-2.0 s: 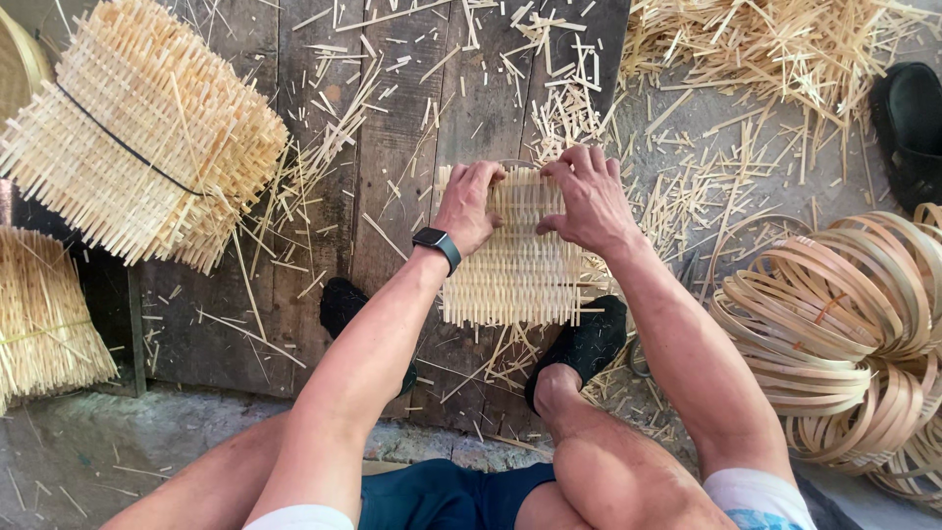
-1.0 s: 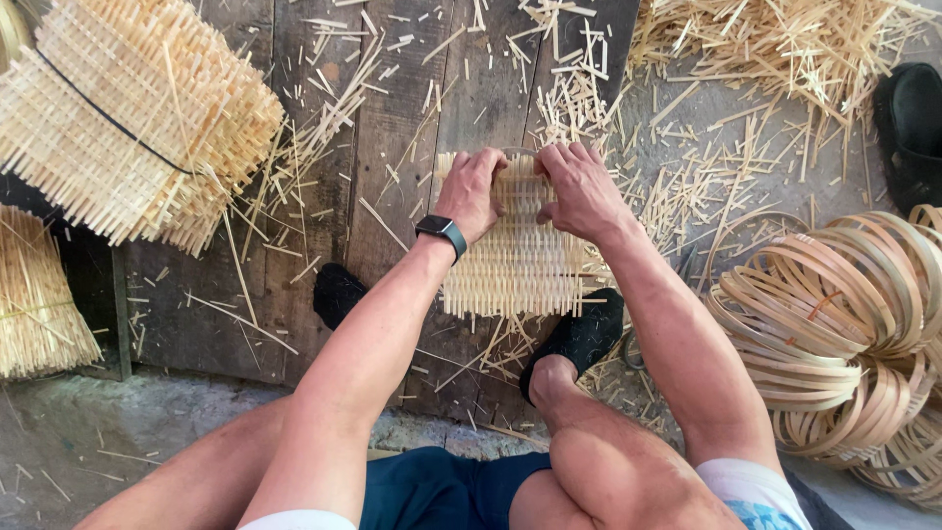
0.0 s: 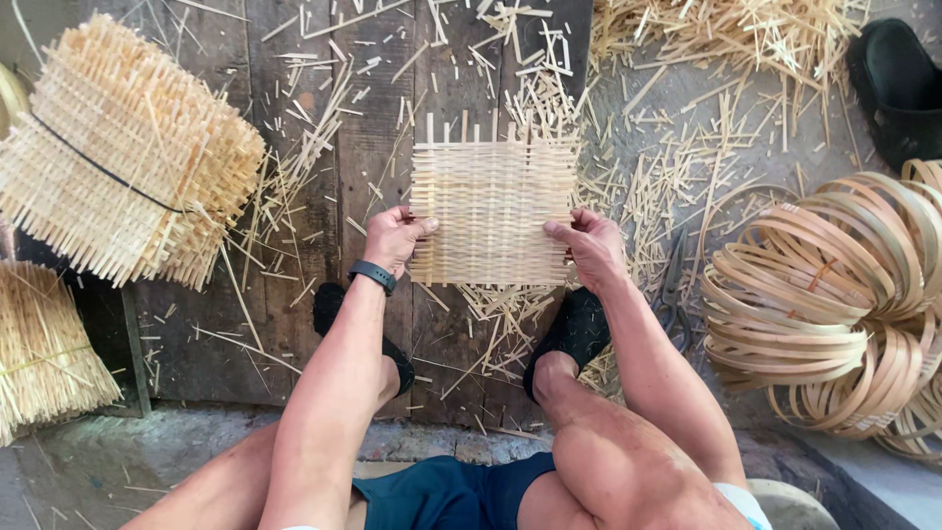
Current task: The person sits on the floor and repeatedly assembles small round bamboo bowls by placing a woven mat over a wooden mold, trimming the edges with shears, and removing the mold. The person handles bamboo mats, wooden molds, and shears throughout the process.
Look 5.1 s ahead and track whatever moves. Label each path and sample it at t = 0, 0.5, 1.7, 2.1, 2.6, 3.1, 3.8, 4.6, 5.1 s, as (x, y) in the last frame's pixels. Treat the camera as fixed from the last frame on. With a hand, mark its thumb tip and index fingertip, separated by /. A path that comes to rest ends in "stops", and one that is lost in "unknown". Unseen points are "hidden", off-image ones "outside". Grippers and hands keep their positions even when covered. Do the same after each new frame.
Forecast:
woven bamboo mat: (492, 209) (496, 209) (505, 201) (504, 204) (523, 212) stops
thin bamboo ring: hidden hidden hidden hidden hidden (879, 378) outside (733, 237) (688, 208)
left hand: (435, 221)/(427, 212) (525, 193)/(555, 188) (526, 218)/(576, 183) (529, 200)/(571, 189) (532, 193)/(572, 177) (537, 229)/(547, 181) (535, 235)/(527, 192) (617, 186)/(646, 192) (619, 244)/(635, 237)
right hand: (548, 226)/(552, 215) (550, 265)/(572, 244) (546, 263)/(569, 249) (545, 264)/(568, 250) (578, 260)/(602, 243) (839, 396)/(880, 418) outside (851, 304)/(819, 283) (769, 253)/(800, 217)

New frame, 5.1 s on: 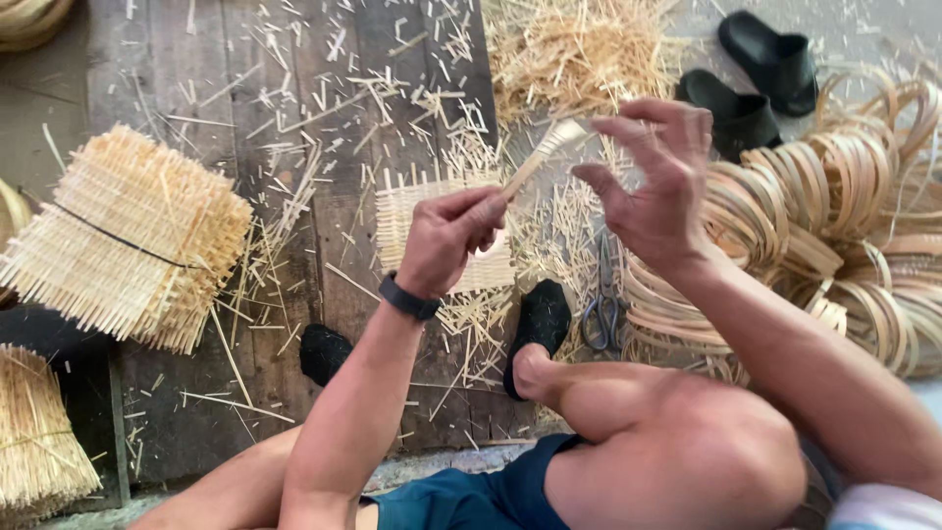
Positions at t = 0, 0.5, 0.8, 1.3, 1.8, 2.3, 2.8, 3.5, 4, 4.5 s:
thin bamboo ring: (533, 165) (510, 261) (508, 293) (525, 311) (466, 221) (450, 238) (463, 249) (446, 197) (443, 219) (447, 224)
left hand: (496, 202)/(508, 197) (486, 193)/(478, 171) (451, 149)/(492, 214) (434, 164)/(470, 234) (371, 172)/(391, 190) (382, 182)/(372, 213) (421, 202)/(404, 225) (360, 193)/(376, 208) (395, 229)/(389, 224) (400, 236)/(393, 230)
right hand: (579, 168)/(588, 141) (513, 188)/(510, 172) (484, 218)/(480, 214) (476, 218)/(465, 212) (531, 147)/(533, 175) (498, 165)/(532, 199) (490, 176)/(524, 199) (516, 156)/(509, 178) (492, 208)/(496, 195) (496, 212)/(500, 203)

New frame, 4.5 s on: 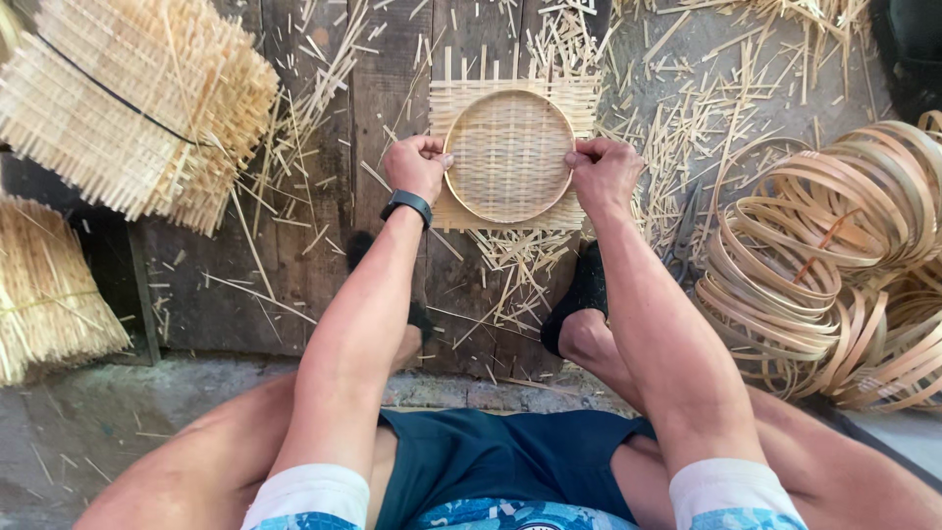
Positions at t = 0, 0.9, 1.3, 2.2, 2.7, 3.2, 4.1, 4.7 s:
woven bamboo mat: (509, 155) (509, 155) (510, 131) (501, 154) (513, 136) (521, 146) (521, 169) (536, 176)
thin bamboo ring: (508, 156) (500, 160) (506, 142) (502, 157) (511, 141) (509, 186) (519, 176) (530, 178)
round wooden mold: hidden hidden hidden hidden hidden (509, 186) (520, 176) (532, 178)
metal shears: (683, 250) (683, 250) (683, 250) (683, 250) (683, 250) (683, 250) (627, 188) (590, 169)
left hand: (449, 158)/(442, 149) (440, 150)/(433, 151) (507, 106)/(511, 83) (504, 87)/(502, 95) (535, 99)/(525, 75) (486, 257)/(502, 242) (539, 214)/(532, 138) (538, 216)/(543, 138)
right hand: (572, 156)/(579, 144) (562, 151)/(568, 144) (468, 221)/(479, 153) (521, 91)/(520, 102) (738, 122)/(738, 120) (657, 297)/(671, 287) (628, 205)/(656, 188) (620, 173)/(639, 168)

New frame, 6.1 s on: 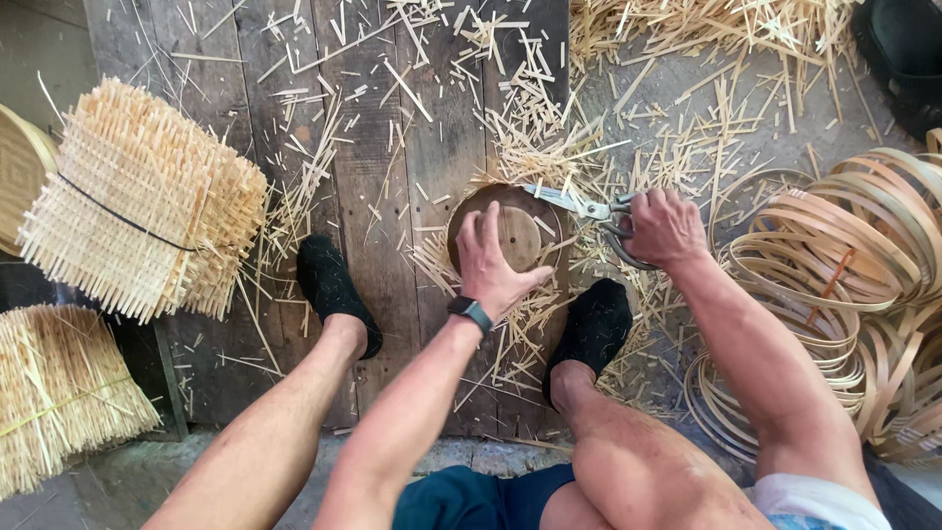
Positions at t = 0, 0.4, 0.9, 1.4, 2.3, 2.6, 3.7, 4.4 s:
woven bamboo mat: (503, 240) (502, 238) (504, 236) (500, 233) (513, 240) (511, 239) (526, 243) (523, 234)
thin bamboo ring: (506, 240) (505, 238) (505, 237) (500, 232) (513, 240) (511, 239) (526, 244) (523, 234)
metal shears: (601, 212) (603, 211) (599, 213) (586, 204) (582, 203) (629, 182) (664, 178) (664, 178)
left hand: (537, 272)/(501, 201) (534, 270)/(518, 202) (523, 288)/(540, 223) (531, 265)/(517, 199) (524, 284)/(546, 223) (524, 259)/(525, 205) (482, 237)/(477, 231) (488, 261)/(494, 257)
right hand: (619, 219)/(643, 211) (630, 214)/(644, 208) (618, 221)/(640, 206) (600, 226)/(628, 199) (603, 223)/(632, 196) (631, 215)/(656, 221) (575, 255)/(576, 254) (557, 267)/(555, 269)

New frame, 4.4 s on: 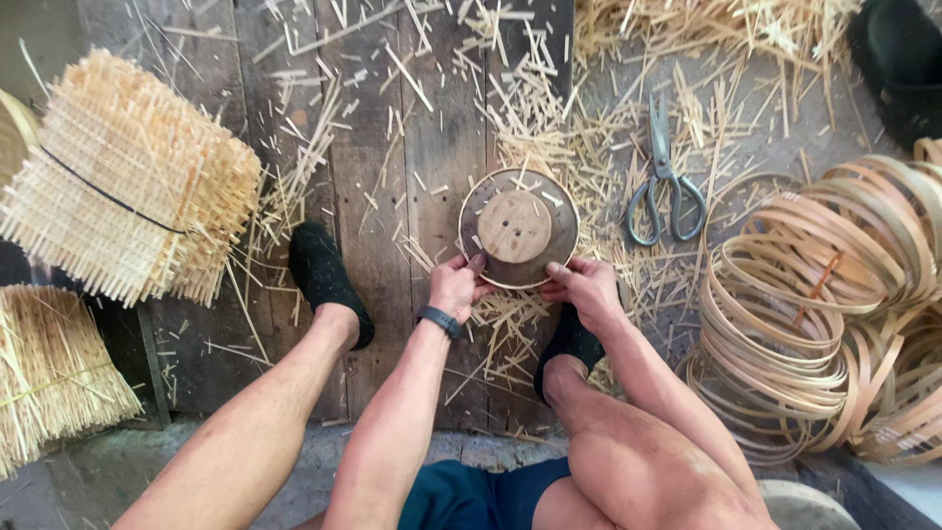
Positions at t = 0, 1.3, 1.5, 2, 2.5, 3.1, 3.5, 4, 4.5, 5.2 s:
woven bamboo mat: (517, 230) outside outside hidden hidden hidden hidden hidden hidden hidden
thin bamboo ring: (517, 230) outside outside hidden hidden hidden hidden hidden hidden hidden
round wooden mold: (517, 228) (592, 278) (565, 264) (481, 217) (498, 200) stops
metal shears: (661, 174) (661, 174) (661, 174) (661, 174) (678, 156) (567, 180) (294, 191) (318, 207) (600, 192) (682, 190)
black binding strap: (109, 197) (109, 197) (109, 197) (109, 197) (100, 173) (116, 186) (157, 177) (157, 172) (90, 172) outside
woven bamboo mat: hidden hidden hidden hidden hidden hidden hidden hidden (136, 147) (116, 160)
left hand: (479, 255)/(485, 252) (411, 129)/(428, 137) (509, 202)/(515, 221) (275, 164)/(257, 152) (138, 178)/(120, 191) (142, 176)/(146, 185) (193, 168)/(191, 175) (188, 159)/(191, 171) (95, 142)/(0, 114) (183, 217)/(131, 181)
right hand: (548, 263)/(546, 266) (624, 286)/(616, 258) (601, 273)/(587, 244) (546, 247)/(540, 237) (669, 206)/(700, 176) (568, 207)/(594, 186) (343, 203)/(352, 163) (370, 205)/(370, 181) (588, 222)/(622, 205) (650, 225)/(668, 211)

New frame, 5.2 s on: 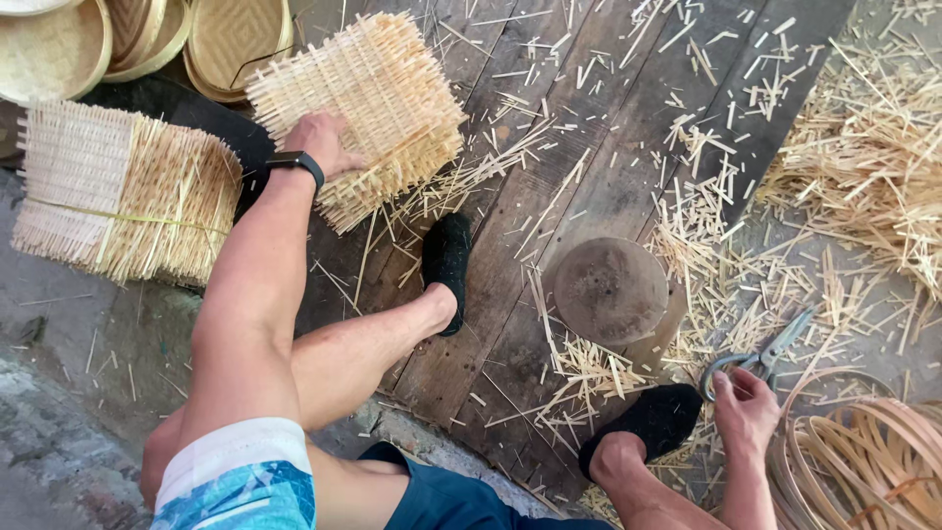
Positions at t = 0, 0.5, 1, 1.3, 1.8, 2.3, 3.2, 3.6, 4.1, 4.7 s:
metal shears: (764, 359) (763, 386) (763, 386) (763, 386) (763, 386) (763, 386) (763, 386) (763, 386) (763, 386) hidden
woven bamboo mat: (350, 100) (418, 47) (618, 301) (612, 299) (632, 319) stops
thin bamboo ring: hidden hidden hidden hidden hidden outside (934, 463) (778, 402) (751, 357) (712, 353)
left hand: (363, 164)/(345, 119) (385, 58)/(401, 57) (571, 333)/(581, 315) (552, 283)/(546, 278) (540, 268)/(531, 251) (524, 233)/(517, 221) (788, 344)/(824, 373) (685, 294)/(659, 326) (643, 273)/(622, 321) (662, 286)/(665, 291)
right hand: (720, 375)/(739, 372) (726, 385)/(729, 380) (654, 334)/(661, 333) (653, 334)/(664, 333) (880, 496)/(891, 501) outside outside outside (922, 377)/(896, 427) (892, 368)/(833, 396)

